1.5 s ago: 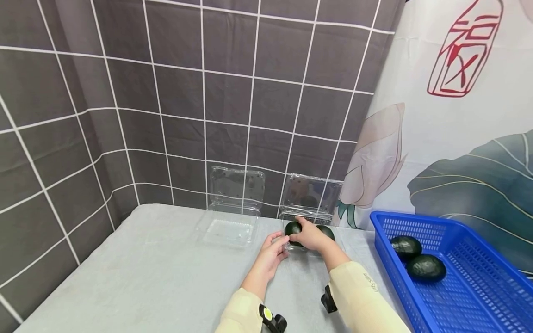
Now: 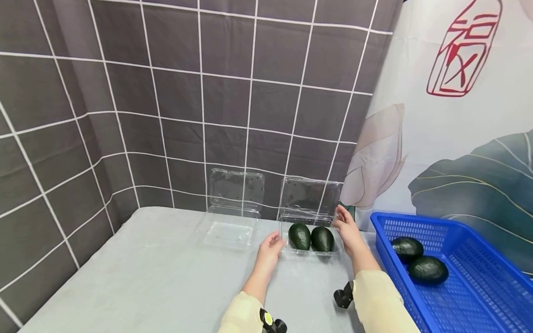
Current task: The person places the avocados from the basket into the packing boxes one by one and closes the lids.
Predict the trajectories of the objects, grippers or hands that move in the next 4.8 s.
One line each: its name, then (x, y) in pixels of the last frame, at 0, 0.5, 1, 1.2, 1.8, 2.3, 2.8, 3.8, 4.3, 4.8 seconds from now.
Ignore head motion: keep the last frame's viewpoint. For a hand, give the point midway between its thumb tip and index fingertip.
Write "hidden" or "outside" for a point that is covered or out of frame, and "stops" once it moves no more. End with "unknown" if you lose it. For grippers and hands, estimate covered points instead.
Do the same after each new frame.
clear plastic clamshell box: (309, 225) (309, 231) (310, 236) (310, 237) (310, 237) (311, 236) (313, 235) (338, 229) stops
dark green avocado: (300, 237) (300, 237) (300, 237) (300, 237) (300, 237) (300, 237) (302, 235) (326, 229) stops
dark green avocado: (322, 240) (322, 240) (322, 240) (322, 240) (322, 240) (322, 240) (328, 239) (350, 233) stops
left hand: (284, 239) (285, 239) (280, 240) (283, 242) (286, 249) (288, 251) (290, 247) (317, 238) (271, 208) (201, 221)
right hand: (342, 216) (350, 208) (346, 234) (346, 239) (345, 259) (345, 259) (346, 257) (367, 246) (365, 241) (403, 182)

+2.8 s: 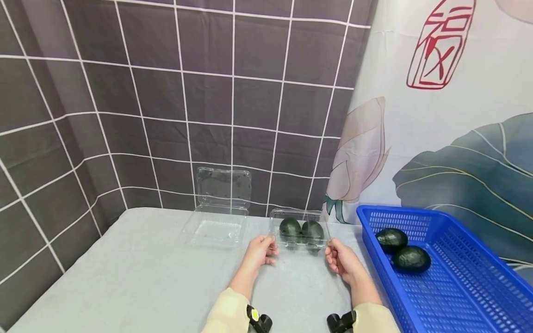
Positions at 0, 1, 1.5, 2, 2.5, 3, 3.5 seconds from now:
clear plastic clamshell box: (300, 230) (324, 224) stops
clear plastic clamshell box: (219, 214) (219, 214) (219, 214) (221, 215) (254, 223) (261, 224) (264, 225)
dark green avocado: (290, 230) (314, 224) stops
dark green avocado: (312, 233) (336, 226) stops
left hand: (278, 243) (304, 233) (257, 205) (189, 221) (223, 236) (235, 237) (240, 236)
right hand: (332, 251) (353, 239) (350, 234) (383, 175) (462, 194) unknown

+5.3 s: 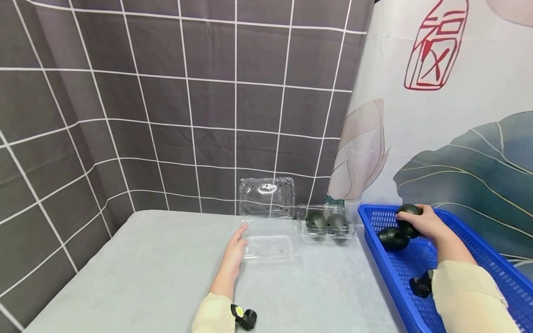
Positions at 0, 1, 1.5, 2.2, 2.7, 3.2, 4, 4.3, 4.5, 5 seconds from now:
dark green avocado: hidden (388, 201) (380, 200) (365, 199) (351, 198) (345, 197) (325, 198) (319, 199) (314, 201) (303, 207)

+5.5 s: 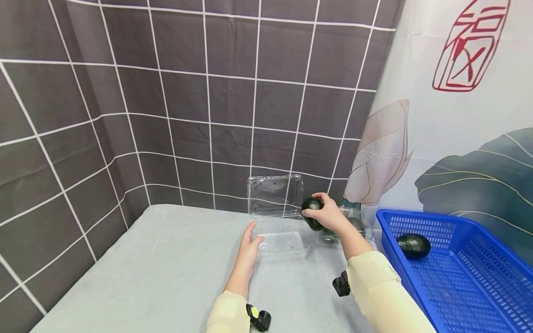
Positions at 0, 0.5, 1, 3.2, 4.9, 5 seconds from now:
dark green avocado: (313, 214) (302, 222) (291, 234) (295, 238) stops
dark green avocado: (413, 246) (413, 246) (413, 246) (414, 245) (421, 229) (418, 227)
right hand: (312, 205) (302, 214) (291, 229) (417, 241) (425, 230) unknown

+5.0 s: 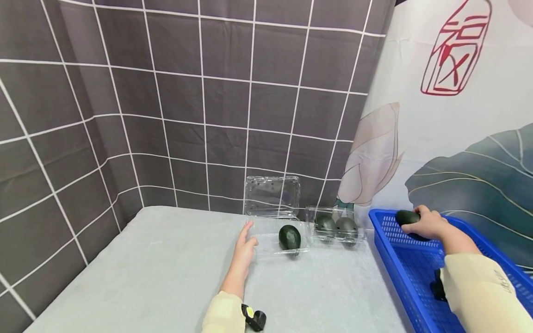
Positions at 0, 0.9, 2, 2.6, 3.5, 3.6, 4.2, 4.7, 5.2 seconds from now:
dark green avocado: (408, 225) (380, 197) (350, 196) (341, 197) (328, 197) (326, 198) (313, 194) (300, 195) (293, 199)

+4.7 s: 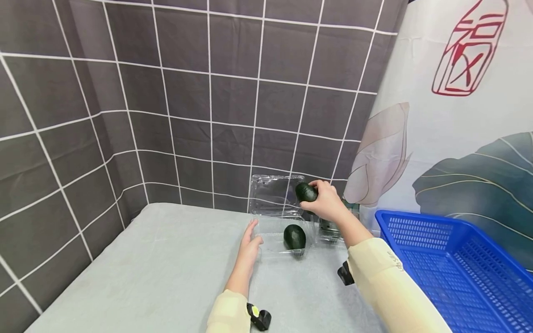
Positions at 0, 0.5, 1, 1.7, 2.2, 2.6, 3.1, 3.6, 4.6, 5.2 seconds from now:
clear plastic clamshell box: (280, 220) (279, 221) (280, 221) (279, 219) (279, 219) (278, 219) (274, 224) (276, 227) (283, 238) (284, 241)
dark green avocado: (306, 195) (299, 198) (289, 206) (266, 233) (265, 238) (265, 240) (269, 248) stops
left hand: (262, 232) (260, 231) (257, 227) (254, 225) (254, 226) (252, 226) (249, 228) (249, 226) (249, 221) (258, 232)
right hand: (309, 195) (301, 197) (289, 202) (268, 227) (267, 232) (269, 238) (288, 228) (321, 248) stops

